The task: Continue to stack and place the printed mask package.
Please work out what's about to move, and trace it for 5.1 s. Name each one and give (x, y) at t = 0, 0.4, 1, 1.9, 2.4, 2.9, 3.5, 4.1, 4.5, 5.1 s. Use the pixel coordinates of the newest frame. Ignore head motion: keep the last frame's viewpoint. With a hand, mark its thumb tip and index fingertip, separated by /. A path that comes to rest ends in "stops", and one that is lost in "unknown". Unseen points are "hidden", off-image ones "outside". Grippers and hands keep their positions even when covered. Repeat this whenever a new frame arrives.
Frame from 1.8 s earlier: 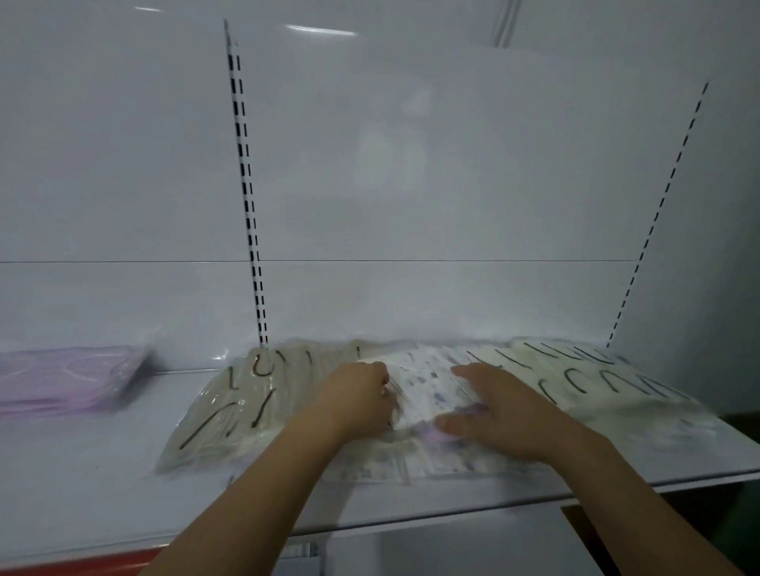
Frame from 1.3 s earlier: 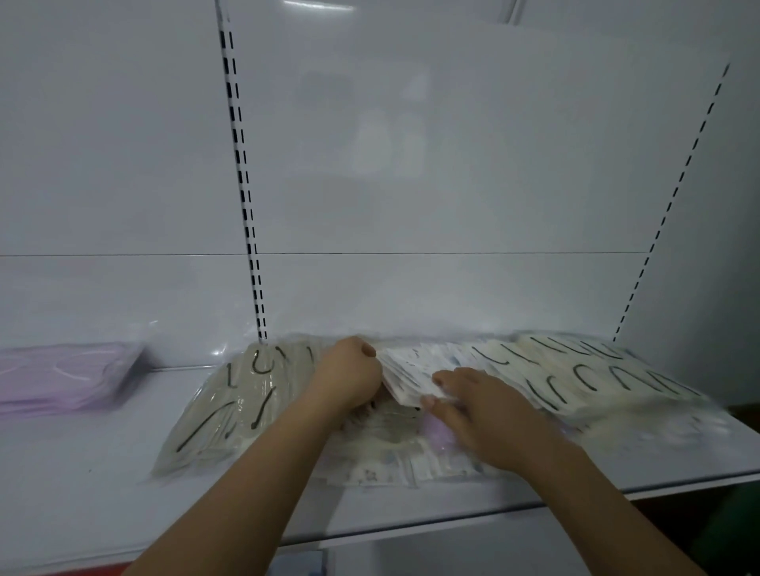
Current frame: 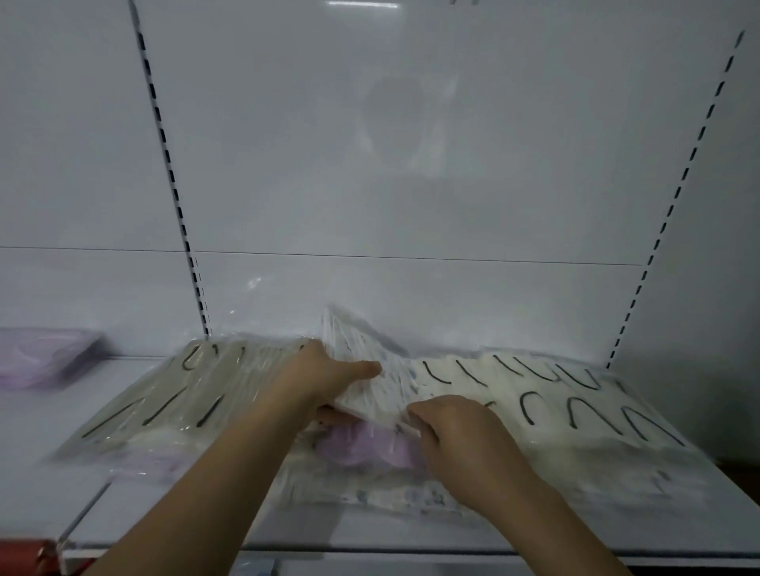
printed mask packages: (374, 376) (359, 362) (331, 344) (324, 342) (331, 341) (134, 352) outside outside outside outside
left hand: (391, 365)/(356, 361) (343, 361)/(329, 355) (319, 345)/(308, 318) (303, 330)/(290, 307) (309, 357)/(299, 323) (64, 357)/(63, 319) outside outside outside outside
right hand: (427, 429)/(431, 443) (384, 396)/(371, 398) (365, 345)/(382, 331) (302, 353)/(328, 309) (311, 370)/(324, 332) (90, 382)/(102, 342) outside outside outside outside

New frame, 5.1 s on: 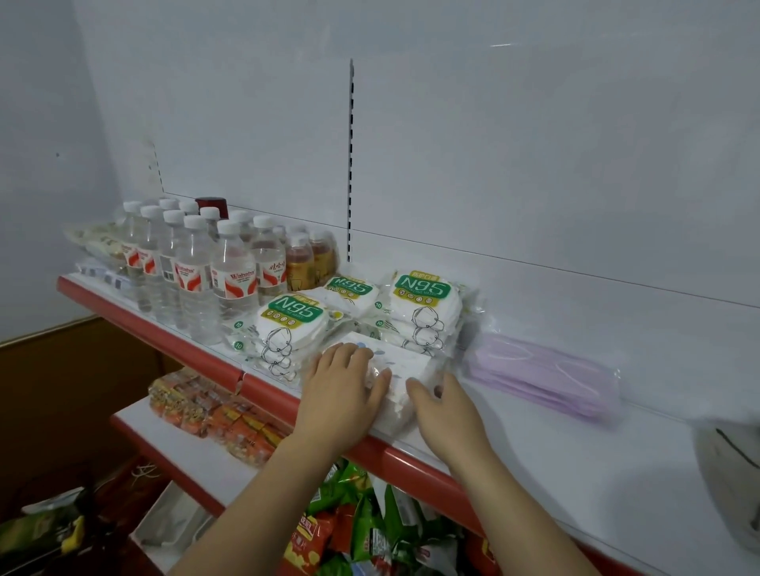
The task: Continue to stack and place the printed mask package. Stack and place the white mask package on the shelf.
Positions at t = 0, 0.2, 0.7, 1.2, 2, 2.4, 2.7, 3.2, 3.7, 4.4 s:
printed mask packages: (386, 371) (359, 361) (359, 361) hidden hidden hidden hidden hidden hidden hidden
left hand: (387, 370)/(372, 357) (421, 373)/(411, 363) (681, 432)/(685, 430) outside outside outside outside outside outside outside
right hand: (411, 377)/(430, 367) (449, 386)/(467, 363) (736, 473)/(740, 434) outside outside unknown

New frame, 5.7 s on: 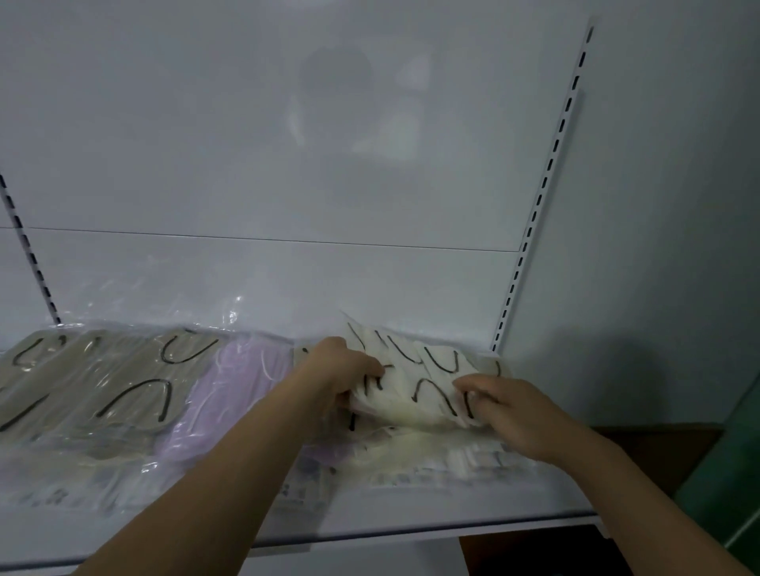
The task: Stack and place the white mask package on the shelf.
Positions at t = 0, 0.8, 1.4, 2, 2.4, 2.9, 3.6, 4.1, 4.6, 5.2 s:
white mask packages with black loops: (422, 380) (361, 354) (349, 314) (350, 327) (291, 309) (21, 384) outside outside outside outside
left hand: (387, 368)/(365, 366) (352, 365)/(347, 356) (354, 318)/(349, 295) (363, 327)/(360, 306) (256, 287)/(245, 259) outside outside outside outside outside
right hand: (476, 393)/(452, 382) (403, 385)/(382, 362) (366, 322)/(368, 307) (350, 352)/(362, 328) (344, 336)/(356, 350) (83, 376)/(77, 343) outside outside outside outside

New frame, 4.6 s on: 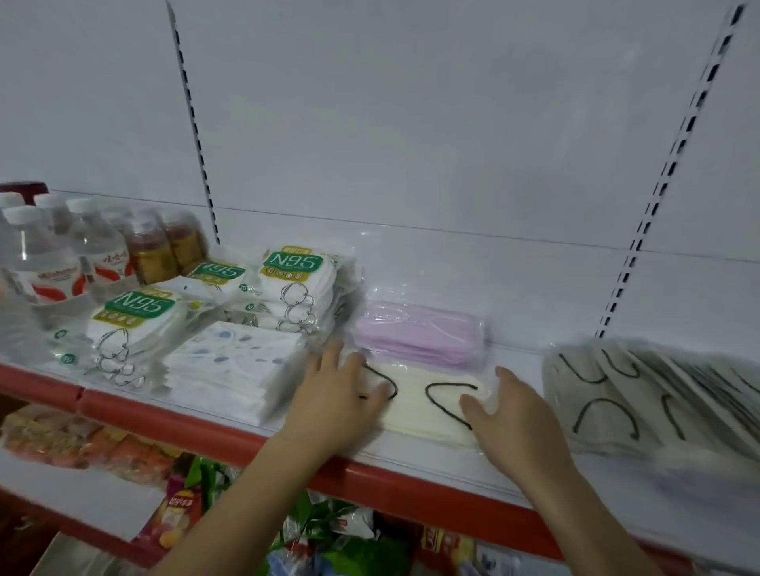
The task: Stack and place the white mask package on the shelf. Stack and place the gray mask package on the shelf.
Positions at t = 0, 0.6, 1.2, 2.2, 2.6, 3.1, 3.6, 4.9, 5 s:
white mask packages with black loops: (418, 400) (356, 399) (353, 404) outside stops
gray mask packages with black loops: (659, 398) (659, 398) (659, 398) (659, 398) (659, 398) (659, 398) (659, 398) (705, 380) (702, 374)
left hand: (387, 384)/(364, 356) (387, 419)/(376, 362) (404, 409)/(380, 352) (713, 418)/(657, 392) outside/(749, 384) outside (685, 392)/(615, 378) (660, 358)/(664, 357) (620, 367)/(586, 377)
right hand: (465, 391)/(501, 361) (416, 419)/(450, 382) (423, 420)/(457, 384) outside outside outside outside outside outside

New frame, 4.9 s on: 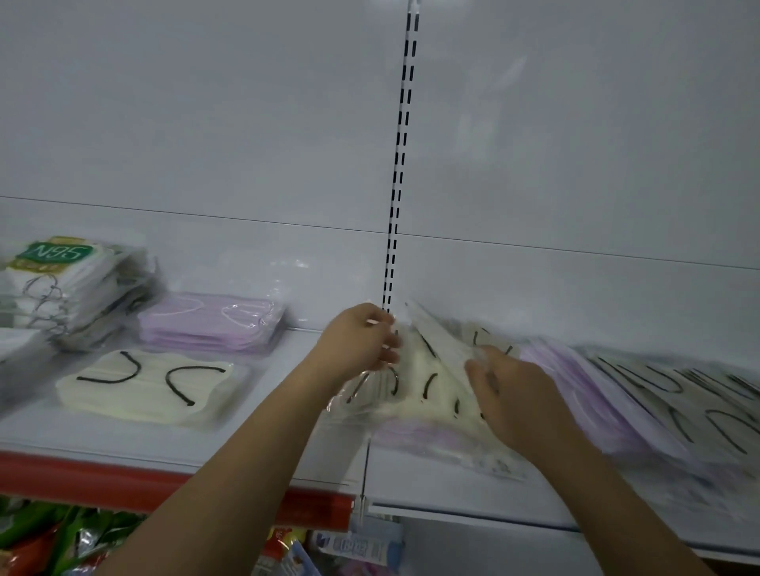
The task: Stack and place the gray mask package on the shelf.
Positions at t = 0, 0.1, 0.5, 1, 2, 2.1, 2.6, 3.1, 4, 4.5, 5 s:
gray mask packages with black loops: (442, 344) (444, 340) (436, 341) (430, 301) (313, 362) (314, 382) (311, 381) (296, 382) (328, 303) (332, 357) (321, 354)
left hand: (382, 327)/(391, 326) (362, 338)/(340, 350) (354, 381)/(318, 389) (299, 338)/(296, 340) (294, 351)/(287, 338) (300, 389)/(296, 366) (268, 403)/(266, 363) (257, 378)/(241, 325) (281, 290)/(295, 313) (303, 352)/(299, 350) (284, 345)/(294, 336)
right hand: (471, 359)/(471, 368) (478, 351)/(480, 366) (464, 358)/(469, 370) (482, 316)/(475, 323) (358, 356)/(403, 269) (353, 371)/(388, 280) (348, 376)/(354, 306) (343, 371)/(331, 310) (333, 329)/(340, 329) (318, 356)/(332, 357) (274, 379)/(313, 340)

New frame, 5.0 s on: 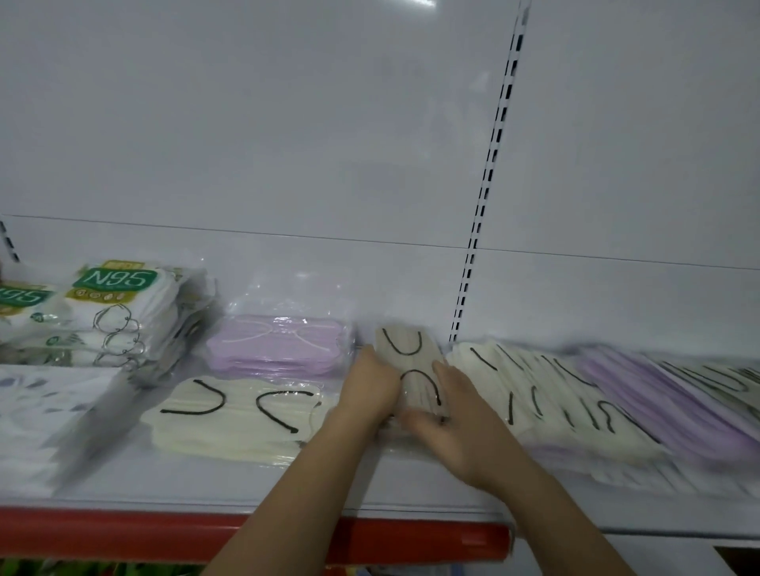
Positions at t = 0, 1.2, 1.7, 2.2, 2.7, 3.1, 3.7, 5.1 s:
gray mask package with black loops: (745, 401) (745, 401) (745, 401) (745, 401) (745, 401) (745, 401) (759, 402) (750, 376)
left hand: (383, 368)/(383, 357) (490, 359)/(492, 342) (551, 405)/(506, 385) (564, 385)/(522, 363) (738, 390)/(726, 382) (750, 404)/(727, 410) (745, 385)/(752, 391) outside/(753, 369)
right hand: (399, 408)/(418, 363) (553, 408)/(554, 379) (587, 437)/(577, 397) (640, 441)/(617, 397) outside/(718, 419) outside outside outside

